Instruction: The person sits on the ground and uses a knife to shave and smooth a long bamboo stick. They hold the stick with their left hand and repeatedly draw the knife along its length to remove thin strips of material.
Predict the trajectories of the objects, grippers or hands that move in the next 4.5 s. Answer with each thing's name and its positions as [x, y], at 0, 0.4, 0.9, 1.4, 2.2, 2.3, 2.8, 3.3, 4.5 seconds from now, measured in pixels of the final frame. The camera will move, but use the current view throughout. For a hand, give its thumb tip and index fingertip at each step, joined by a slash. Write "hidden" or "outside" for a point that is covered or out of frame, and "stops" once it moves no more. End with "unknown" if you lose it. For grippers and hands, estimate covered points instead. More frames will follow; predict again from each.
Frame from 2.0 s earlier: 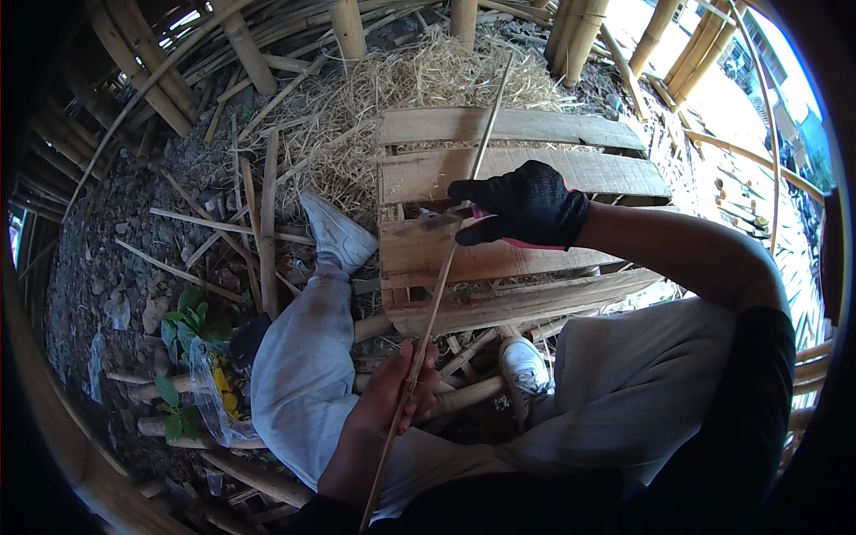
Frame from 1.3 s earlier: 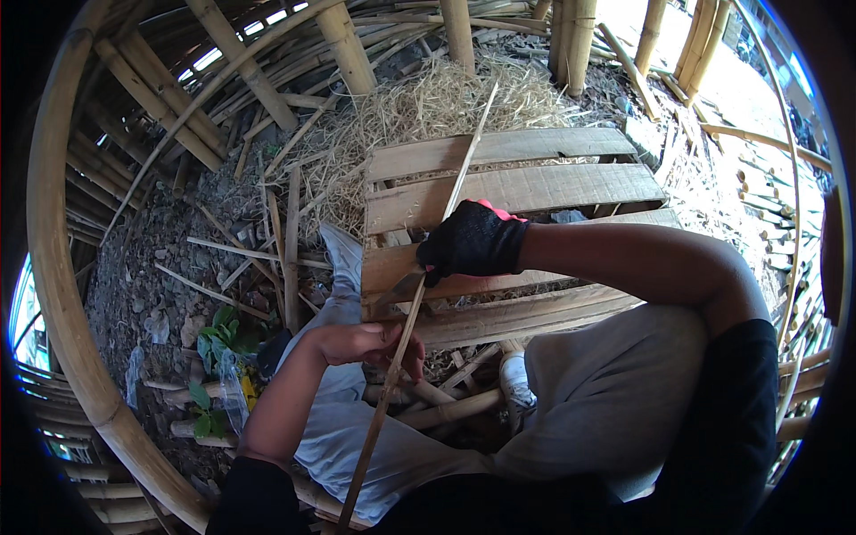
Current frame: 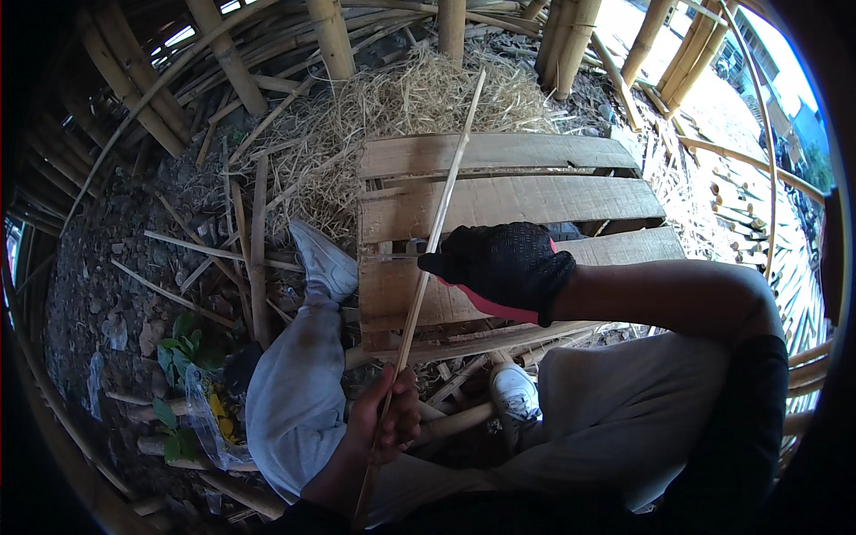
long thin bamboo strip: [423, 284] [414, 289] [417, 302] [421, 297] [426, 301] [421, 302] [424, 305] [419, 302] [431, 312]
knife with pink handle: [425, 258] [403, 323] [430, 251] [421, 315] [418, 328] [427, 281] [424, 293] [427, 291] [449, 236]
right hand: [444, 280]/[428, 267] [424, 338]/[422, 325] [440, 275]/[449, 268] [434, 306]/[446, 295] [432, 309]/[444, 300] [440, 297]/[452, 294] [437, 284]/[464, 281] [439, 308]/[454, 299] [452, 251]/[477, 244]

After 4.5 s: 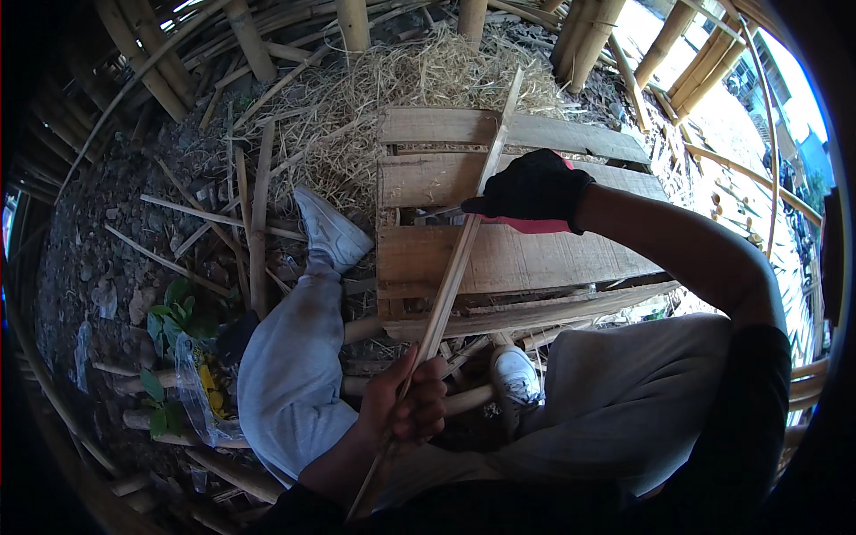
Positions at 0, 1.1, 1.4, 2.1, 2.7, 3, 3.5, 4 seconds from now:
long thin bamboo strip: [448, 284] [451, 279] [439, 266] [437, 282] [440, 280] [438, 278] [431, 265] [436, 239]
knife with pink handle: [468, 209] [466, 231] [453, 258] [441, 274] [501, 153] [458, 222] [455, 219] [444, 251]
left hand: [407, 345]/[412, 380] [406, 346]/[414, 380] [392, 338]/[416, 362] [397, 343]/[424, 360] [396, 346]/[419, 364] [393, 345]/[414, 366] [385, 343]/[395, 360] [378, 342]/[385, 355]
right hand: [472, 224]/[494, 221] [470, 247]/[483, 243] [461, 268]/[461, 254] [460, 268]/[464, 264] [507, 173]/[496, 164] [483, 229]/[476, 221] [465, 240]/[471, 238] [453, 254]/[466, 248]

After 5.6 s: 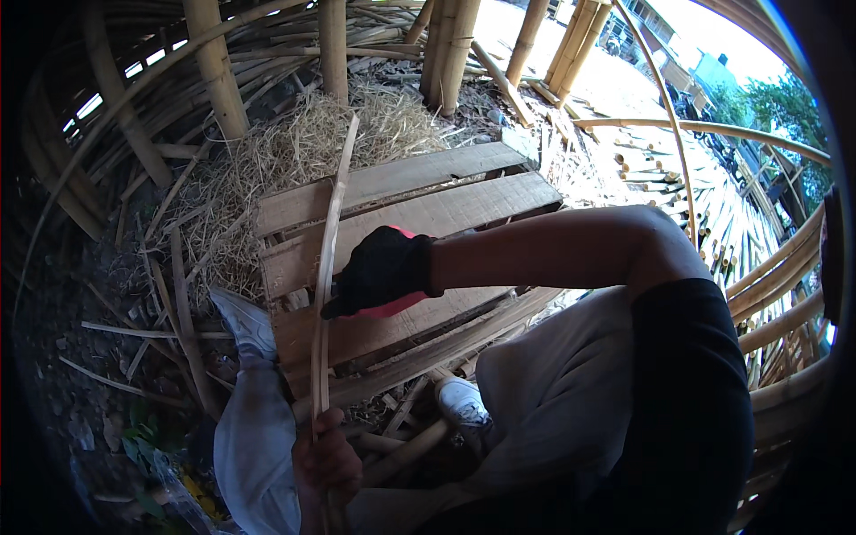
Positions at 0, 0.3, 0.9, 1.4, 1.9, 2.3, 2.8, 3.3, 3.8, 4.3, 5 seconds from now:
long thin bamboo strip: [321, 312] [316, 312] [331, 330] [333, 341] [346, 342] [350, 340] [355, 335] [362, 334] [395, 332] [345, 333] [357, 332]
knife with pink handle: [328, 308] [334, 336] [337, 295] [337, 273] [349, 277] [361, 239] [360, 268] [390, 205] [440, 130] [372, 231] [398, 208]
left hand: [315, 407]/[323, 418] [308, 410]/[311, 420] [322, 404]/[323, 419] [326, 404]/[330, 420] [332, 406]/[343, 423] [337, 407]/[347, 424] [339, 410]/[351, 427] [342, 413]/[355, 430] [359, 423]/[378, 449] [334, 421]/[339, 444] [344, 427]/[357, 436]
right hand: [354, 314]/[372, 299] [347, 335]/[373, 321] [344, 305]/[373, 287] [343, 286]/[375, 269] [355, 280]/[391, 267] [363, 243]/[389, 241] [367, 271]/[403, 256] [394, 217]/[419, 207] [440, 131]/[468, 141] [386, 240]/[396, 230] [407, 211]/[426, 206]

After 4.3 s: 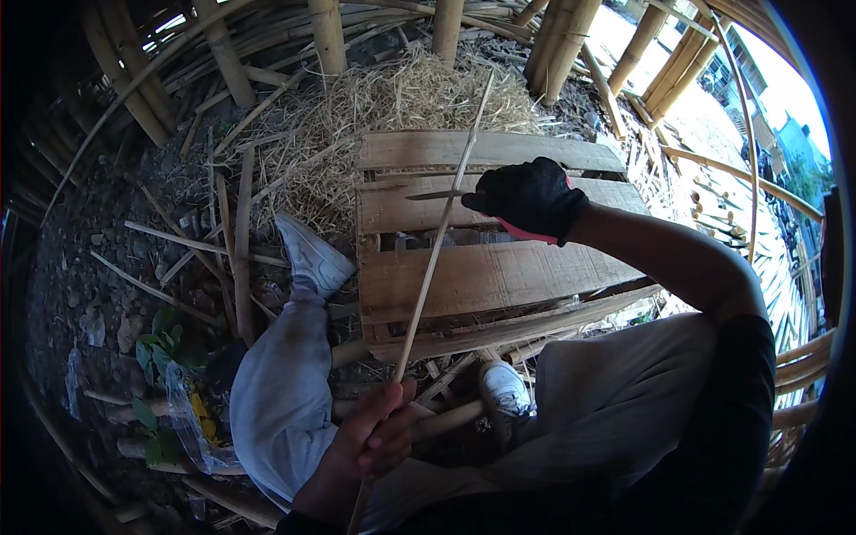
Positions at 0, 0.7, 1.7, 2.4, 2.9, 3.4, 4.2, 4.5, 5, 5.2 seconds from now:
long thin bamboo strip: [424, 290] [438, 292] [364, 279] [410, 296] [409, 297] [411, 297] [415, 302] [425, 303] stops
knife with pink handle: [464, 194] [492, 178] [502, 178] [413, 323] [415, 308] [437, 224] [444, 218] [482, 163] [464, 189] [475, 189]
left hand: [387, 382]/[387, 407] [395, 389]/[411, 403] [338, 368]/[341, 386] [376, 361]/[387, 380] [376, 360]/[387, 378] [381, 361]/[386, 381] [385, 363]/[389, 384] [386, 365]/[399, 390] stops
right hand: [479, 205]/[486, 199] [502, 183]/[518, 184] [527, 182]/[504, 170] [444, 327]/[433, 317] [438, 301]/[433, 295] [447, 234]/[450, 224] [453, 230]/[449, 220] [491, 168]/[502, 167] [472, 201]/[480, 192] [484, 206]/[485, 193]

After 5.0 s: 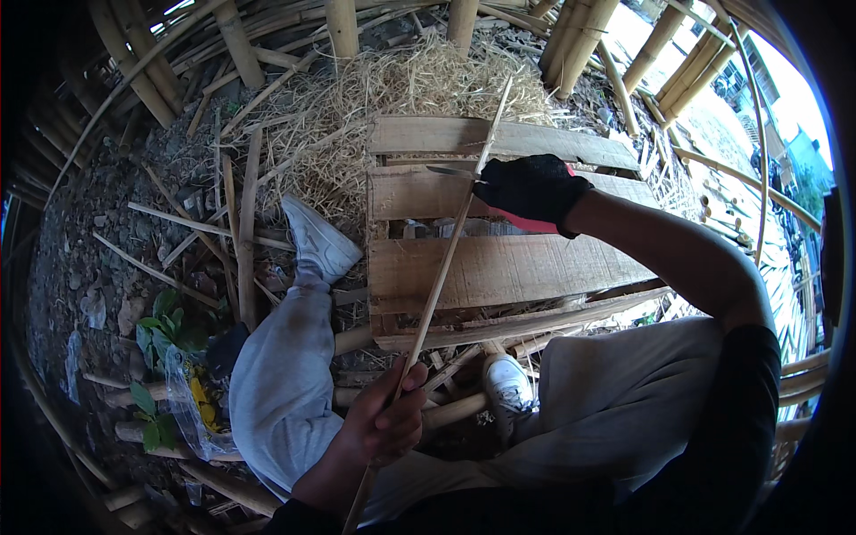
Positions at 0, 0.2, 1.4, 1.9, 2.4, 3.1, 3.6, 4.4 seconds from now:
knife with pink handle: [479, 178] [490, 179] [426, 328] [452, 242] [456, 219] [449, 249] [448, 224] [434, 269]
right hand: [486, 191]/[494, 182] [499, 197]/[499, 183] [420, 298]/[475, 322] [449, 213]/[486, 249] [456, 189]/[490, 225] [456, 271]/[462, 254] [461, 228]/[476, 229] [449, 269]/[462, 263]

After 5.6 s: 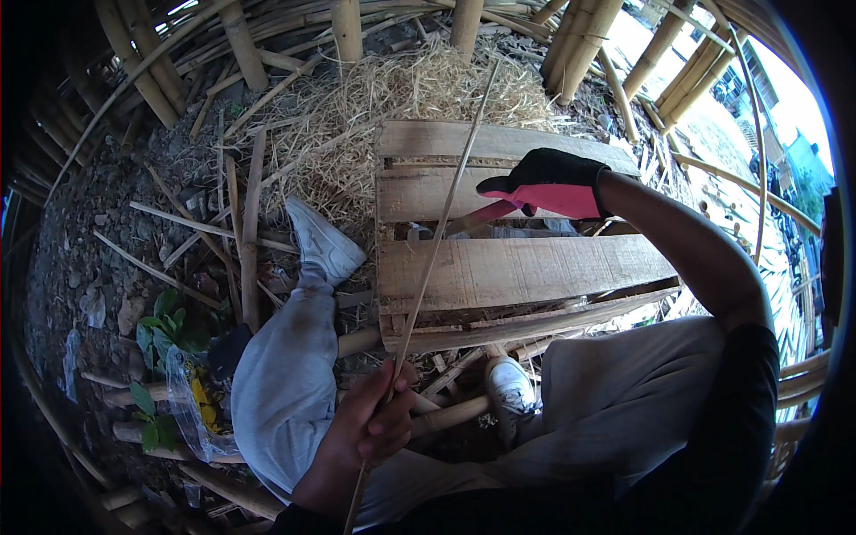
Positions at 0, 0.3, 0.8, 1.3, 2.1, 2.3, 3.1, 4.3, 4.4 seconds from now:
long thin bamboo strip: [423, 282] [393, 279] [410, 280] [435, 296] [439, 292] [439, 294] [435, 295] [465, 304] [466, 304]
knife with pink handle: [481, 217] [480, 160] [451, 219] [445, 273] [477, 234] [466, 250] [471, 211] [565, 120] [560, 128]
left hand: [378, 362]/[396, 386] [358, 356]/[370, 378] [370, 356]/[382, 378] [397, 359]/[406, 382] [400, 360]/[406, 381] [399, 360]/[404, 383] [395, 359]/[403, 381] [414, 368]/[424, 393] [421, 371]/[429, 393]
right hand: [492, 195]/[518, 214] [484, 184]/[489, 179] [464, 230]/[462, 213] [462, 280]/[472, 272] [488, 247]/[502, 233] [485, 246]/[490, 230] [486, 219]/[507, 209] [558, 130]/[575, 133] [558, 137]/[574, 140]

